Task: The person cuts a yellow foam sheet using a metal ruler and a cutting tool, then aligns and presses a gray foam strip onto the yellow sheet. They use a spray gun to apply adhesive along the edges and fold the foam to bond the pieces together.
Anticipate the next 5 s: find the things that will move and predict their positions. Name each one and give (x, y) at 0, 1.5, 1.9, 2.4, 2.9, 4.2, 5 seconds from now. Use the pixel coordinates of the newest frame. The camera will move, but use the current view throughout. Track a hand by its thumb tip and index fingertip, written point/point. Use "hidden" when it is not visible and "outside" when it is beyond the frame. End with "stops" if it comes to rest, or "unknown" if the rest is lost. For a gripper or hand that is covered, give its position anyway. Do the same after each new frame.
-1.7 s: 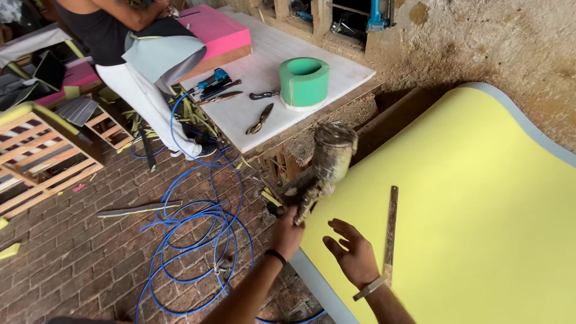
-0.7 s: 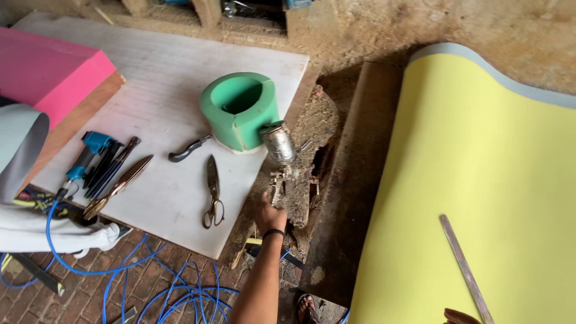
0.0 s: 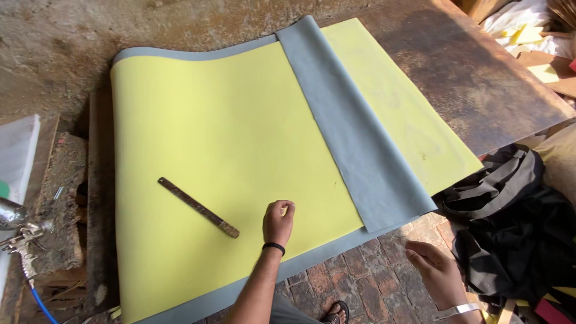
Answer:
narrow yellow foam strip: (405, 108) (413, 113) (414, 113) (416, 113) (415, 114) (385, 91) (372, 85)
gray vinyl fabric strip: (356, 131) (365, 132) (365, 131) (371, 127) (274, 166) stops
left hand: (290, 205)/(285, 204) (330, 198)/(318, 201) (331, 199)/(320, 205) (335, 197)/(324, 204) (392, 190)/(384, 180) (322, 119)/(306, 115) (341, 77)/(326, 72)
right hand: (406, 252)/(405, 244) (454, 162)/(451, 162) (456, 153)/(451, 159) (458, 156)/(453, 163) (456, 156)/(451, 163) (406, 85)/(405, 87) (382, 53)/(380, 55)

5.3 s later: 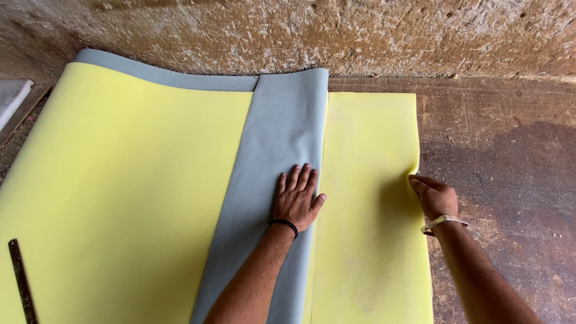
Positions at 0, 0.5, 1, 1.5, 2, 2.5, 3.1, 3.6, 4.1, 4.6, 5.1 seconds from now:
narrow yellow foam strip: (371, 225) (375, 209) (384, 198) (384, 192) (384, 195) (377, 192) (367, 194) (372, 193) (377, 188) (395, 183) (389, 205)
gray vinyl fabric strip: (270, 207) (270, 207) (270, 207) (270, 207) (270, 207) (270, 207) (263, 197) (274, 192) (291, 191) (334, 192) (326, 196)
left hand: (323, 194)/(312, 170) (329, 184)/(312, 158) (339, 127)/(325, 108) (338, 126)/(325, 106) (340, 127)/(326, 106) (301, 127)/(283, 108) (255, 166)/(244, 156) (272, 161)/(268, 160) (301, 151)/(298, 134) (345, 127)/(341, 113) (327, 223)/(337, 199)
right hand: (413, 182)/(411, 178) (424, 148)/(426, 151) (435, 120)/(432, 124) (438, 117)/(433, 121) (425, 114)/(421, 116) (425, 112)/(428, 120) (406, 103)/(398, 113) (405, 107)/(394, 115) (414, 110)/(401, 120) (419, 108)/(402, 118) (410, 116)/(419, 116)

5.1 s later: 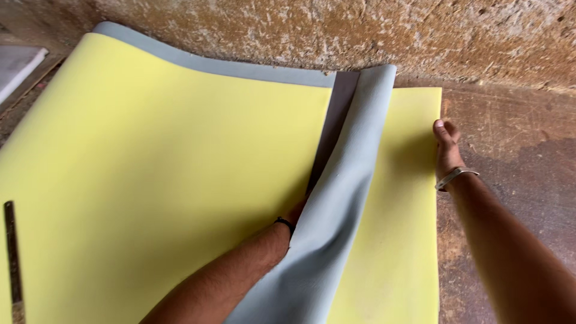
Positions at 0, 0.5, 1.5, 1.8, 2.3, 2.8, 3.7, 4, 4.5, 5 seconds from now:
narrow yellow foam strip: (400, 216) (387, 266) hidden hidden hidden hidden hidden hidden hidden hidden
gray vinyl fabric strip: (333, 198) (327, 250) (347, 211) stops
left hand: (332, 228)/(345, 204) outside/(321, 304) (339, 316)/(333, 273) (365, 225)/(364, 200) (371, 162)/(358, 134) (385, 107)/(378, 88) (375, 169)/(357, 140) (379, 179)/(363, 147) outside/(329, 302) outside
right hand: (434, 121)/(444, 122) outside outside outside/(277, 293) (375, 145)/(382, 121) (396, 107)/(413, 87) (402, 110)/(428, 93) (402, 166)/(431, 149) (356, 319)/(394, 298) outside

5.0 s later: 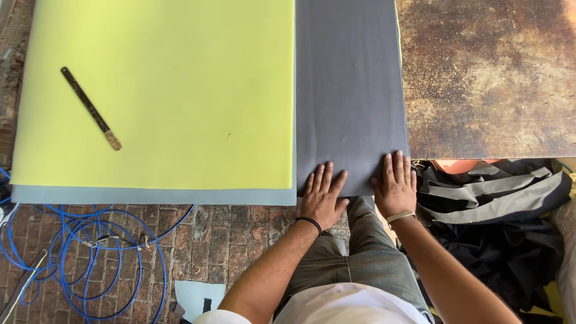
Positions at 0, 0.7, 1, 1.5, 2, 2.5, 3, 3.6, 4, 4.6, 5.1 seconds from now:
narrow yellow foam strip: hidden hidden hidden hidden hidden outside (201, 54) (271, 65) (275, 78) stops
gray vinyl fabric strip: (351, 81) (353, 68) (349, 59) (362, 39) (338, 34) (192, 159) hidden hidden hidden hidden hidden
large yellow foam sheet with gray backing: (160, 90) (160, 90) (160, 90) (160, 90) (160, 90) (130, 98) (126, 76) (166, 92) (184, 74) stops
left hand: (348, 198)/(342, 170) (321, 171)/(319, 168) (318, 170)/(312, 170) (315, 170)/(306, 169) (284, 197)/(280, 187) (211, 254)/(224, 246) (167, 214)/(167, 214) (225, 203)/(232, 205) (216, 209)/(220, 206) (99, 275)/(109, 265) (56, 248)/(67, 244)
right hand: (374, 180)/(392, 153) (409, 169)/(407, 170) (404, 156)/(397, 160) (416, 131)/(400, 137) (377, 89)/(362, 86) (175, 95)/(183, 98) (129, 149)/(125, 137) (311, 93)/(308, 90) (334, 74)/(338, 63) (119, 178)/(119, 172) (30, 184)/(35, 179)

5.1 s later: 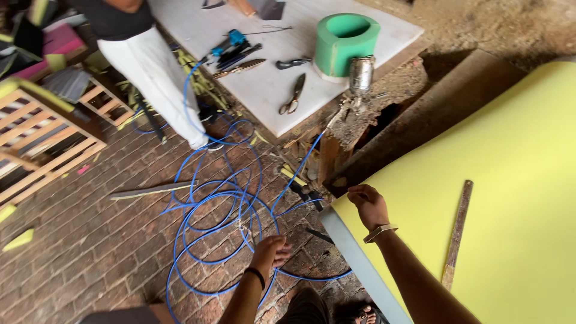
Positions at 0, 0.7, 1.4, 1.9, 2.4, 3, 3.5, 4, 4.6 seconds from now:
metal spray gun: (358, 86) (353, 86) outside hidden hidden hidden hidden outside outside
left hand: (283, 239)/(285, 238) (342, 131)/(333, 129) (463, 291)/(475, 285) outside outside outside outside outside outside
right hand: (352, 195)/(351, 190) (410, 208)/(412, 208) outside outside outside outside outside outside outside

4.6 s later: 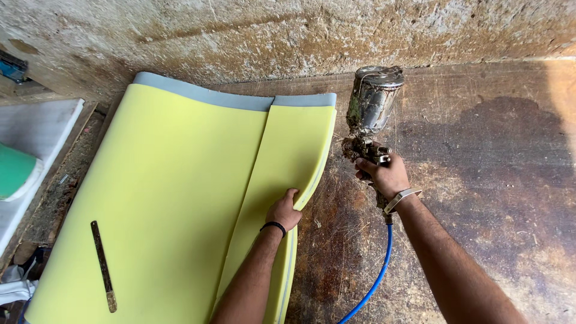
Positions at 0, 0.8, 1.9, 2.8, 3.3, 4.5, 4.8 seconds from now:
metal spray gun: (371, 121) (390, 131) (386, 206) (349, 280) outside outside outside
narrow yellow foam strip: (279, 193) (274, 201) (265, 228) (258, 233) stops
left hand: (297, 215)/(295, 189) (295, 234)/(291, 204) (272, 308)/(268, 265) outside/(235, 320) outside outside outside
right hand: (361, 161)/(370, 148) (374, 167)/(380, 160) (368, 250)/(369, 247) outside/(335, 319) outside outside outside

